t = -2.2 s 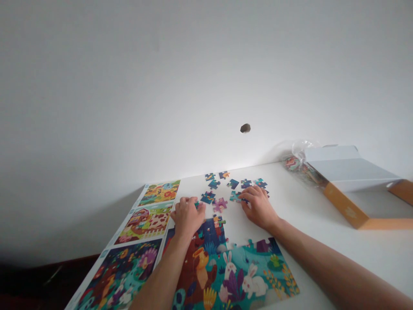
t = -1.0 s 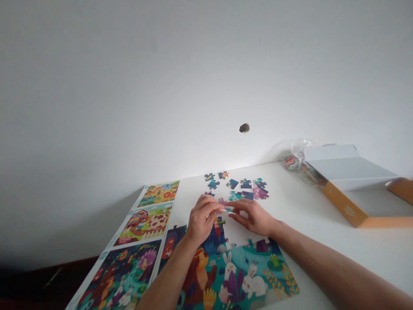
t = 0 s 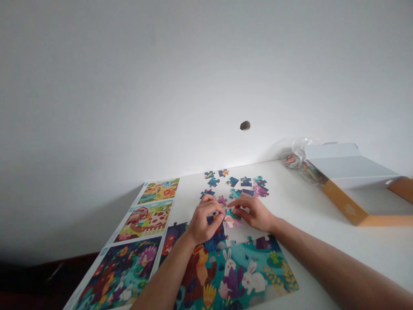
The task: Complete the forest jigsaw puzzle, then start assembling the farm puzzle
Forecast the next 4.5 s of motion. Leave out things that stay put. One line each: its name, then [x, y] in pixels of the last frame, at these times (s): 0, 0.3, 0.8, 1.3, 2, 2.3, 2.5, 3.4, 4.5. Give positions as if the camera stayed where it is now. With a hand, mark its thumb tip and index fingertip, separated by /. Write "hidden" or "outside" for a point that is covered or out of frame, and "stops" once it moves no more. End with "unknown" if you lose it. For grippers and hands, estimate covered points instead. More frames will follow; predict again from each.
pink and teal puzzle piece: [232, 219] [234, 231] [232, 216] [233, 208] [205, 193] stops
left hand: [223, 214]/[224, 219] [220, 208]/[218, 215] [216, 205]/[219, 205] [225, 214]/[230, 200] [204, 197]/[203, 189] stops
right hand: [234, 210]/[228, 209] [230, 223]/[229, 224] [235, 211]/[231, 210] [240, 198]/[235, 194] [256, 187]/[261, 178] [257, 187]/[260, 177] [255, 187]/[255, 179] [238, 208]/[236, 201] [240, 205]/[236, 197]

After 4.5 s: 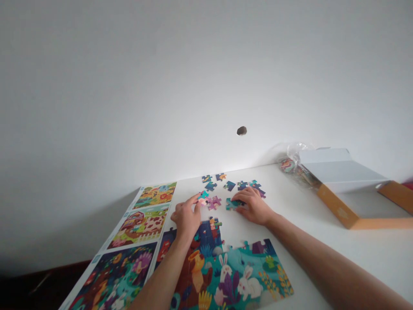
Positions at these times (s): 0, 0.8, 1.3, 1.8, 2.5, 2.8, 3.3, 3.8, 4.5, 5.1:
purple and navy puzzle piece: [260, 193] [260, 193] [260, 193] [260, 193] [260, 193] [260, 193] [260, 193] [252, 190] stops
left hand: [199, 203]/[199, 195] [194, 207]/[190, 212] [159, 205]/[156, 220] outside/[166, 287] outside/[171, 294] outside/[177, 282] [208, 198]/[207, 193] [212, 206]/[214, 200] [217, 211]/[220, 201] [213, 208]/[219, 203]
right hand: [237, 209]/[232, 202] [259, 190]/[267, 196] [299, 234]/[312, 246] [299, 241]/[312, 248] [281, 214]/[290, 216] [272, 204]/[279, 207] [259, 193]/[265, 196] [251, 193]/[257, 197] [256, 187]/[255, 181] [256, 195]/[258, 191]

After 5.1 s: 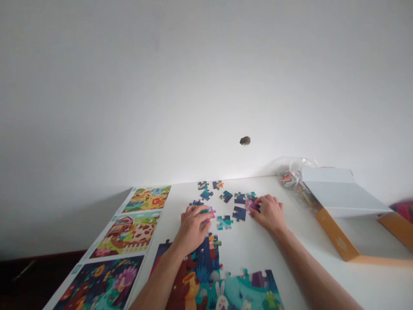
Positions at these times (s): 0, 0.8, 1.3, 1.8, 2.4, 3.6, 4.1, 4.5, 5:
pink and teal puzzle piece: hidden hidden [205, 213] [205, 215] [222, 229] [238, 226] [241, 217] [233, 225] [233, 229]
purple and navy puzzle piece: [252, 205] [231, 238] [236, 235] [248, 213] hidden hidden hidden hidden [240, 221]
left hand: [208, 221]/[215, 216] [212, 223]/[217, 220] [199, 213]/[203, 208] [207, 220]/[205, 213] [216, 221]/[219, 219] [190, 216]/[198, 207] [189, 217]/[192, 205] [184, 215]/[190, 217] [195, 210]/[184, 227]
right hand: [253, 210]/[256, 206] [237, 237]/[229, 230] [241, 228]/[240, 230] [250, 210]/[250, 208] [236, 223]/[235, 216] [246, 218]/[238, 219] [250, 211]/[244, 209] [240, 221]/[234, 216] [236, 230]/[232, 224]

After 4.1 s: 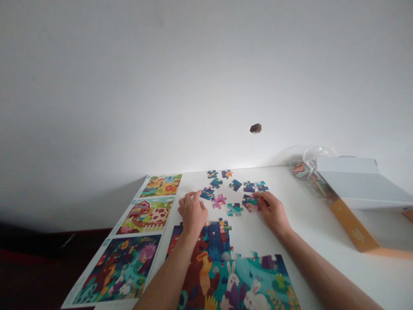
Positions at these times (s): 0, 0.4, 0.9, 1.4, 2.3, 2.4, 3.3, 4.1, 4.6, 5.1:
pink and teal puzzle piece: [250, 204] [242, 211] [242, 215] [235, 214] [208, 195] [208, 195] [208, 194] [207, 194] [205, 193] [208, 191]
purple and navy puzzle piece: hidden hidden [248, 208] [248, 208] [248, 208] [248, 208] [248, 208] [252, 203] stops
left hand: [199, 203]/[202, 192] [195, 201]/[200, 202] [205, 196]/[195, 211] [229, 215]/[229, 218] [206, 198]/[207, 196] [206, 199]/[207, 197] [205, 198]/[206, 196] [200, 199]/[202, 195] [199, 199]/[199, 188] [205, 194]/[203, 191]
right hand: [259, 198]/[253, 197] [249, 208]/[243, 203] [245, 216]/[241, 210] [246, 210]/[246, 214] [262, 201]/[262, 192] [265, 203]/[262, 193] [260, 196]/[261, 187] [254, 205]/[251, 197] [254, 205]/[252, 198] [251, 210]/[249, 198]

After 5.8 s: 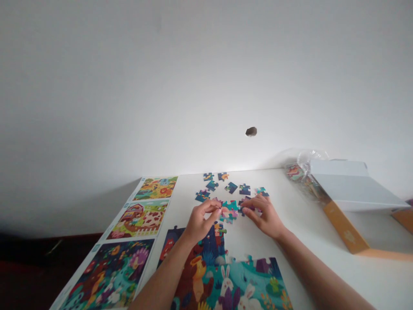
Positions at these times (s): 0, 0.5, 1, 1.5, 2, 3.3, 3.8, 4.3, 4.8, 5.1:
pink and teal puzzle piece: [229, 209] [232, 216] [236, 229] [240, 229] [246, 247] [249, 249] stops
left hand: [220, 211]/[221, 209] [224, 215]/[225, 213] [231, 224]/[233, 220] [227, 217]/[229, 218] [232, 230]/[235, 232] [236, 242]/[235, 239] [233, 237]/[236, 236] [226, 218]/[232, 219] [203, 201]/[206, 197] [197, 206]/[201, 197]
right hand: [244, 209]/[242, 208] [242, 214]/[238, 211] [238, 218]/[235, 209] [240, 220]/[238, 221] [243, 238]/[245, 240] [247, 259]/[253, 242] [250, 247]/[260, 241] [244, 233]/[256, 231] [251, 208]/[247, 203] [242, 220]/[235, 211]

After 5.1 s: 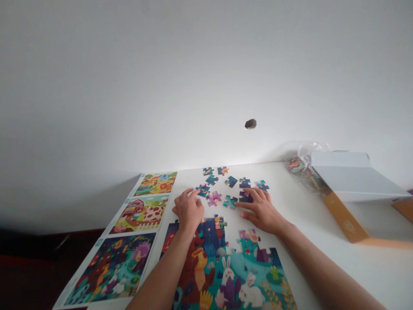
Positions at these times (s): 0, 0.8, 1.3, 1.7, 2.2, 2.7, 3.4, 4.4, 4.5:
teal puzzle piece: [230, 202] [230, 202] [230, 202] [229, 208] [232, 221] [232, 242] [232, 243] [234, 197] [234, 197]
left hand: [197, 200]/[200, 192] [221, 211]/[226, 206] [222, 212]/[224, 209] [223, 214]/[226, 206] [227, 213]/[230, 211] [226, 214]/[231, 215] [226, 215]/[231, 217] [216, 203]/[215, 192] [216, 204]/[213, 194]
right hand: [242, 213]/[235, 204] [245, 211]/[236, 202] [250, 202]/[248, 191] [245, 207]/[241, 198] [236, 218]/[234, 212] [234, 238]/[238, 235] [233, 239]/[239, 235] [255, 198]/[254, 188] [255, 197]/[254, 189]

